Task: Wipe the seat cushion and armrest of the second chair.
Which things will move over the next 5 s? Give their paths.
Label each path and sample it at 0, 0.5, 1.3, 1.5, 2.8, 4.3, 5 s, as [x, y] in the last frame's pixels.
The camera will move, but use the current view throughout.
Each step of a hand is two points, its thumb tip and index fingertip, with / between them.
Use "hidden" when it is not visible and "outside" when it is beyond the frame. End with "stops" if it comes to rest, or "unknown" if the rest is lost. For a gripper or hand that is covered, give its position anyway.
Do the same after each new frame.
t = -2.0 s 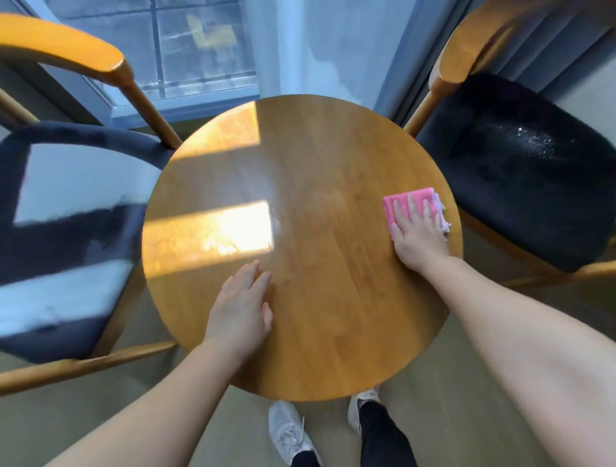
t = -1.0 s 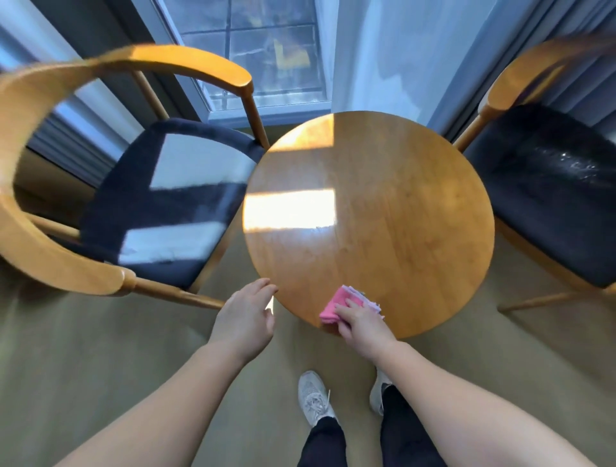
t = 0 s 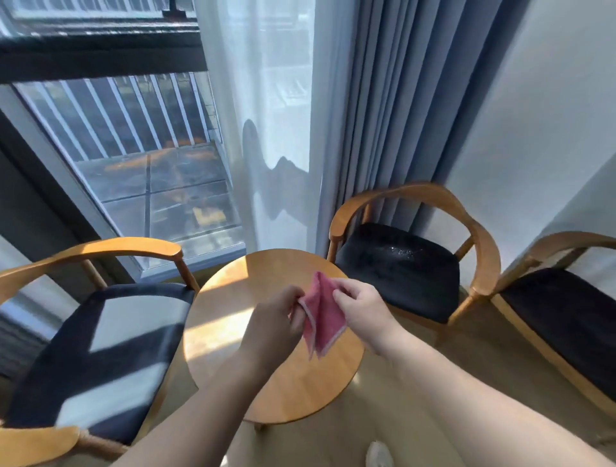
pink cleaning cloth: [322, 313] [415, 320] [484, 242] [468, 224] [436, 203] [357, 248] [347, 251]
left hand: [304, 306]/[309, 303] [417, 277]/[419, 281] [468, 234]/[464, 217] [458, 211]/[463, 199] [423, 191]/[422, 191] [343, 223]/[338, 217] [345, 221]/[339, 215]
right hand: [329, 289]/[314, 287] [426, 312]/[414, 283] [479, 222]/[476, 221] [469, 200]/[476, 200] [443, 206]/[436, 200] [364, 250]/[360, 251] [337, 255]/[336, 256]

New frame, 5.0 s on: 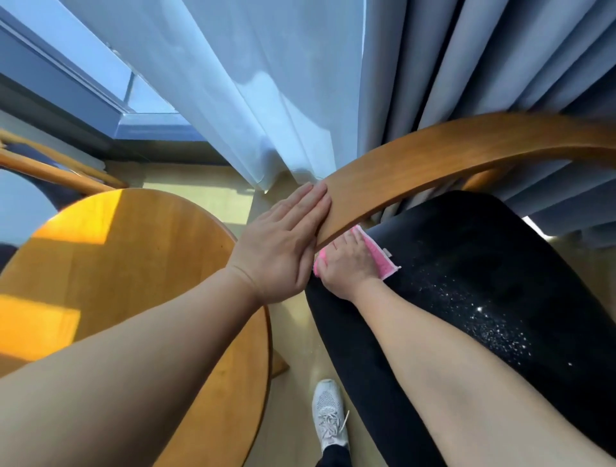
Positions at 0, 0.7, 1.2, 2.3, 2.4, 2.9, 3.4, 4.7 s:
pink cleaning cloth: [361, 252] [347, 283] [409, 230] [472, 218] [473, 218] [419, 247] [356, 316] [534, 259]
left hand: [315, 237]/[325, 195] [314, 241]/[322, 200] [312, 241]/[322, 199] [369, 204]/[384, 166] [367, 207]/[386, 169] [370, 217]/[395, 183] [365, 231]/[403, 213] [362, 232]/[386, 225]
right hand: [322, 259]/[335, 247] [319, 301]/[317, 270] [380, 224]/[387, 225] [440, 210]/[442, 189] [444, 209]/[445, 188] [385, 254]/[398, 224] [326, 333]/[329, 296] [523, 244]/[536, 225]

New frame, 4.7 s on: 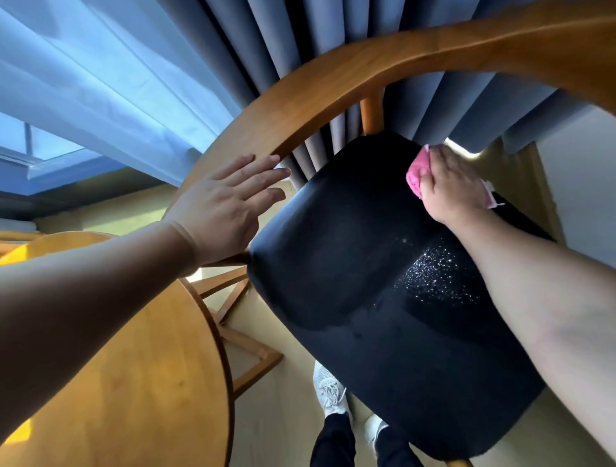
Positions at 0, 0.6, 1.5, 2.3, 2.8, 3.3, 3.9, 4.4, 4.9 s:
pink cleaning cloth: [441, 179] [390, 252] [368, 310] [478, 220] [475, 254] [392, 367] [400, 375] [454, 384] [494, 310]
left hand: [254, 206]/[276, 192] [264, 214]/[284, 212] [265, 219]/[283, 219] [265, 217]/[279, 216] [262, 217]/[278, 215] [263, 221]/[280, 212] [315, 342]/[353, 325] [308, 347]/[353, 323] [309, 348]/[353, 325]
right hand: [425, 168]/[435, 147] [364, 257]/[383, 226] [344, 314]/[359, 285] [470, 204]/[495, 184] [452, 248]/[480, 224] [367, 363]/[394, 343] [376, 371]/[401, 348] [432, 374]/[463, 355] [476, 296]/[512, 282]

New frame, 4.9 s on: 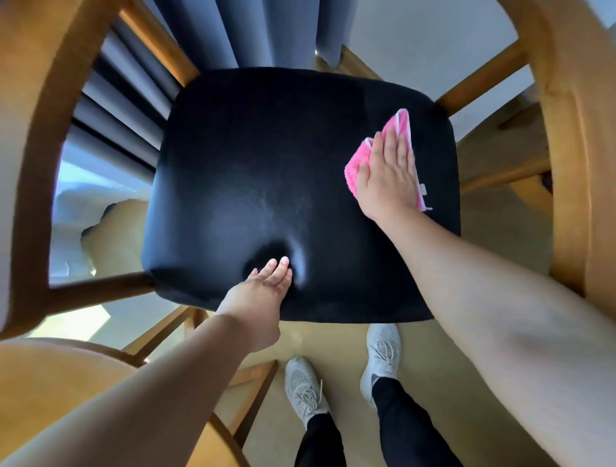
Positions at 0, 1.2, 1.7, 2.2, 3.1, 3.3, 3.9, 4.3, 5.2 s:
pink cleaning cloth: [387, 162] [429, 247] [429, 234] [411, 131] [444, 34] hidden hidden hidden hidden
left hand: [264, 308]/[292, 260] [264, 306]/[289, 258] [266, 309]/[291, 258] [265, 306]/[292, 257] [295, 270]/[259, 169] unknown
right hand: [367, 159]/[384, 130] [423, 243]/[451, 229] [420, 224]/[458, 216] [400, 123]/[424, 100] outside unknown

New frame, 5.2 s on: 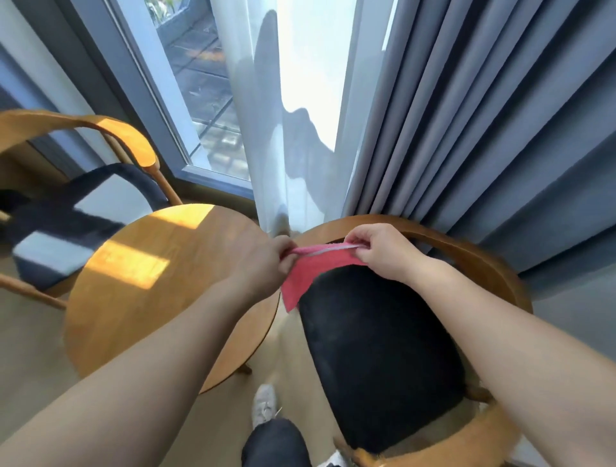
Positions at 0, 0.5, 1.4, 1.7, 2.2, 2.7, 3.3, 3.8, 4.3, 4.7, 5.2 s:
pink cleaning cloth: [318, 267] [319, 234] [320, 237] [324, 233] [353, 228] [389, 228] [434, 238] [464, 255] [493, 275] [505, 295] [507, 319]
left hand: [300, 252]/[301, 255] [299, 223]/[303, 225] [282, 222]/[290, 222] [290, 222]/[296, 221] [311, 223]/[315, 221] [345, 229]/[351, 225] [374, 239]/[387, 222] [394, 243]/[407, 229] [410, 257]/[422, 245] [420, 270]/[433, 258] [419, 284]/[434, 275]
right hand: [355, 248]/[343, 248] [343, 212]/[332, 213] [303, 254]/[297, 233] [309, 248]/[301, 229] [338, 238]/[334, 216] [372, 236]/[374, 209] [416, 237]/[428, 230] [445, 247]/[459, 241] [476, 259]/[492, 250] [494, 277]/[517, 271] [504, 305]/[533, 306]

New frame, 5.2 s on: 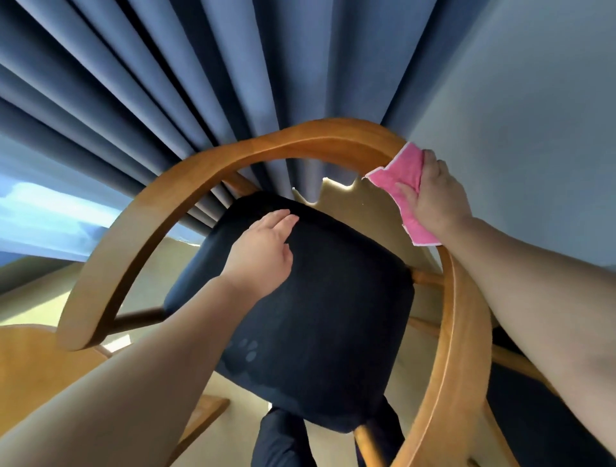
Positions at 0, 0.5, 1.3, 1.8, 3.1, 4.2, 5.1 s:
pink cleaning cloth: [407, 193] [446, 279] [448, 338] [443, 378] [409, 466] outside outside
left hand: [281, 243]/[292, 210] [284, 282]/[301, 257] outside/[399, 449] outside/[382, 455] [278, 405]/[299, 368] outside outside
right hand: [395, 179]/[425, 152] [439, 261]/[463, 242] [437, 320]/[483, 296] [434, 360]/[487, 342] [402, 439]/[474, 450] outside outside

